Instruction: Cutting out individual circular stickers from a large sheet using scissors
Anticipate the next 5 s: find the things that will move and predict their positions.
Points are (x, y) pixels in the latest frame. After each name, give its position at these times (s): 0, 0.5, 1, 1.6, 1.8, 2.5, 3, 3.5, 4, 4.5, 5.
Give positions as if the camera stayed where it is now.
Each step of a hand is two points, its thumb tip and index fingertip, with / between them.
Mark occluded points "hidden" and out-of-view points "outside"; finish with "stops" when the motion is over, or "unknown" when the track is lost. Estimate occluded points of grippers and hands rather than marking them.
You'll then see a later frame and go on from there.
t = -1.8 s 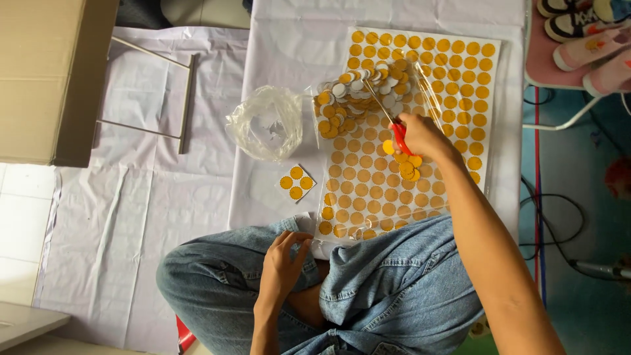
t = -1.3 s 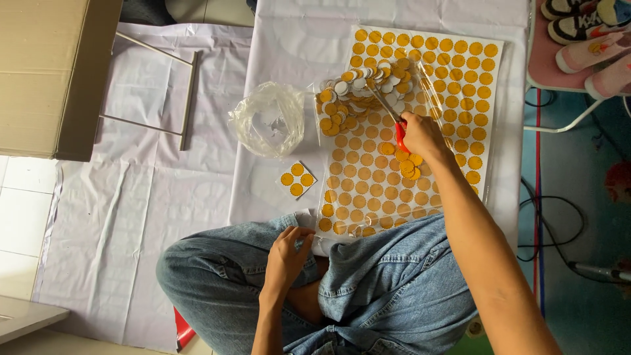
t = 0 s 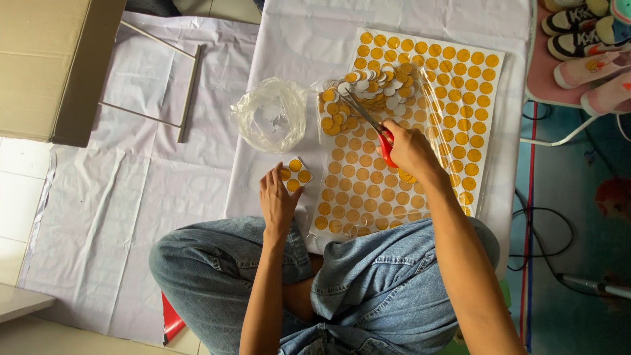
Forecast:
red-handled scissors: (379, 131) (363, 191) (332, 279) (323, 283) (324, 285) (330, 290) (329, 295) (333, 295) (330, 296) (330, 297) (334, 295)
small piece of yellow sticker sheet: (295, 176) (286, 196) (283, 222) (286, 240) (287, 243) (289, 247) (290, 252) (291, 253) (298, 256) (306, 263) (303, 263)
left hand: (299, 191)/(280, 165) (300, 214)/(265, 182) (301, 239)/(276, 207) (307, 263)/(283, 228) (306, 264)/(284, 231) (304, 272)/(280, 236) (304, 277)/(278, 241) (304, 279)/(277, 243) (307, 282)/(281, 243) (310, 292)/(289, 246) (308, 295)/(285, 247)
right hand: (385, 144)/(377, 131) (346, 219)/(347, 192) (324, 305)/(320, 277) (313, 311)/(312, 281) (314, 311)/(313, 281) (321, 297)/(314, 293) (314, 317)/(315, 299) (318, 313)/(318, 298) (315, 319)/(314, 297) (315, 321)/(316, 301) (319, 317)/(323, 304)

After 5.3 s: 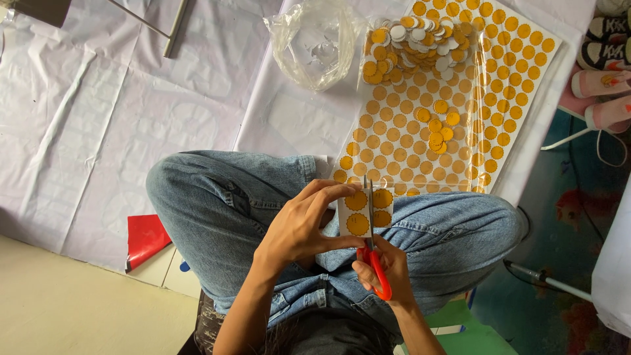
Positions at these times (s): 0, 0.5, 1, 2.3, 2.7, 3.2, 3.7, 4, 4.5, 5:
red-handled scissors: (372, 248) (369, 246) (370, 245) (334, 191) (354, 182) (352, 182) (357, 186) (350, 218) (355, 221) (358, 225)
small piece of yellow sticker sheet: (368, 211) (365, 208) (367, 207) (328, 156) (339, 155) (339, 155) (338, 142) (343, 159) (356, 178) (361, 184)
left hand: (363, 244)/(351, 190) (361, 237)/(347, 175) (346, 197)/(340, 206) (320, 159)/(312, 156) (304, 139)/(294, 126) (325, 159)/(342, 147) (337, 153)/(333, 132) (339, 172)/(336, 145) (353, 191)/(350, 164) (359, 197)/(355, 171)
right hand: (352, 265)/(355, 256) (351, 262)/(355, 249) (352, 257)/(353, 246) (322, 198)/(326, 186) (339, 184)/(341, 176) (337, 185)/(340, 178) (345, 190)/(341, 179) (337, 235)/(334, 207) (340, 244)/(336, 213) (342, 246)/(338, 217)

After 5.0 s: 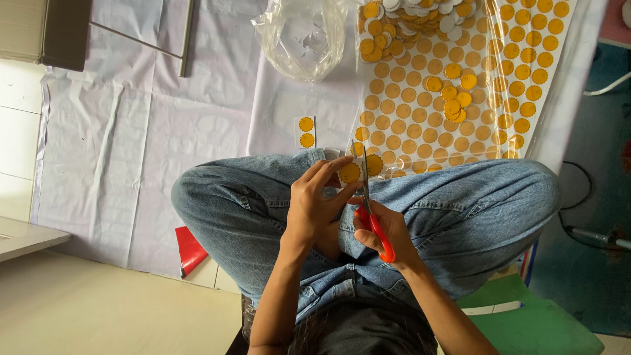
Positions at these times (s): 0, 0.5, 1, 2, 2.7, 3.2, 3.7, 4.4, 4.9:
red-handled scissors: (369, 211) (373, 216) (373, 216) (380, 214) (391, 197) (390, 200) (378, 235) (376, 247) (380, 252)
small piece of yellow sticker sheet: (360, 170) (362, 176) (362, 178) (366, 177) (337, 160) (357, 190) (353, 201) (355, 210) (358, 214)
left hand: (361, 183)/(352, 157) (362, 191)/(356, 163) (361, 191)/(355, 166) (368, 188)/(362, 164) (345, 170)/(338, 147) (362, 200)/(351, 174) (363, 210)/(357, 217) (359, 213)/(361, 229) (361, 218)/(362, 236)
right hand: (353, 235)/(348, 206) (355, 242)/(352, 208) (355, 244)/(354, 210) (362, 235)/(361, 210) (374, 209)/(373, 192) (369, 219)/(372, 190) (364, 273)/(357, 230) (366, 284)/(355, 243) (368, 289)/(355, 239)

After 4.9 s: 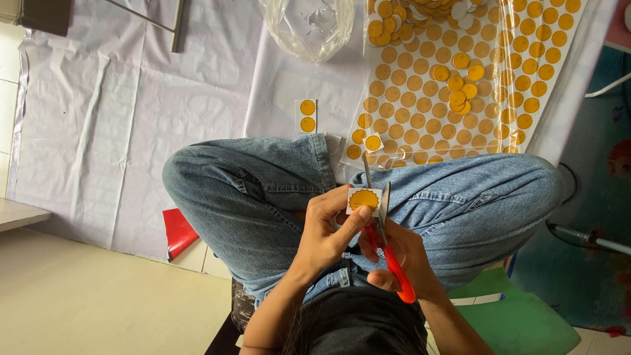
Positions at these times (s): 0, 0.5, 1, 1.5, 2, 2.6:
left hand: (369, 206)/(367, 224) (371, 208)/(368, 225) (373, 210)/(372, 224) (372, 210)/(373, 223) (373, 211)/(374, 223) (360, 205)/(348, 221)

